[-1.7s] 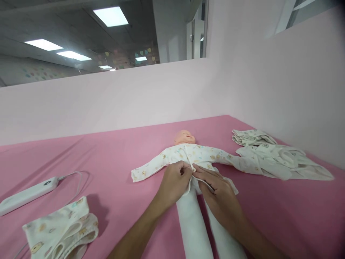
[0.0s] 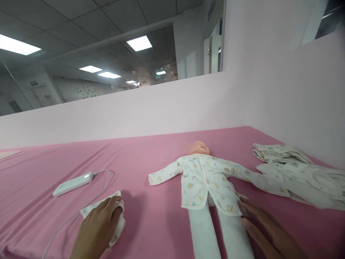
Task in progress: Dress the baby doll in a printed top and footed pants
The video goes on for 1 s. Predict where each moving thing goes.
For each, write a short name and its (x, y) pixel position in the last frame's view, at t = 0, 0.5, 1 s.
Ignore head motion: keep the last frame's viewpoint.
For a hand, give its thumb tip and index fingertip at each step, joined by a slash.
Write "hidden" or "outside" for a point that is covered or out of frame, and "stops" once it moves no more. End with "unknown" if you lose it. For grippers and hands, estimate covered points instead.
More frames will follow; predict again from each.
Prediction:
left hand: (113, 209)/(120, 205) (160, 164)/(165, 159) (151, 120)/(160, 125)
right hand: (249, 227)/(242, 204) (213, 244)/(207, 227) unknown

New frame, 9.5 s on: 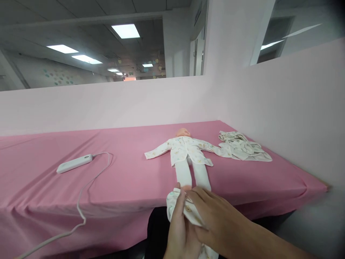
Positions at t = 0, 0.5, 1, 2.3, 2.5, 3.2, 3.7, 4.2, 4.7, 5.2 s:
white printed baby pants: (187, 212) (180, 207) (190, 199) (194, 205) (191, 216) (201, 206) (196, 193) (192, 190) (188, 183) (187, 178)
left hand: (185, 190)/(189, 184) (189, 192)/(189, 182) (189, 201)/(193, 196) (185, 189)/(187, 178) (217, 194)/(212, 196) (196, 172)/(189, 178) (199, 155)/(187, 162) (187, 162)/(177, 167) (193, 163)/(187, 168) (186, 157)/(182, 160)
right hand: (202, 226)/(182, 203) (196, 204)/(185, 200) (197, 190)/(197, 191) (226, 233)/(224, 221) (202, 243)/(199, 219) (228, 236)/(226, 246) (210, 175)/(206, 180) (193, 180)/(192, 181) (191, 182)/(188, 181) (197, 183)/(197, 187)

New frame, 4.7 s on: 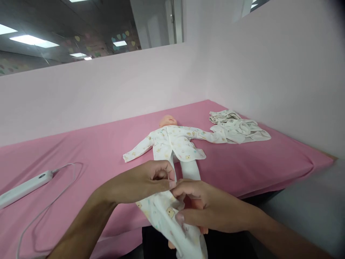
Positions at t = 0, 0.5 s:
white printed baby pants: (171, 219) (172, 203)
left hand: (178, 181)/(170, 187) (168, 166)/(163, 171)
right hand: (177, 216)/(173, 208) (187, 211)/(189, 216)

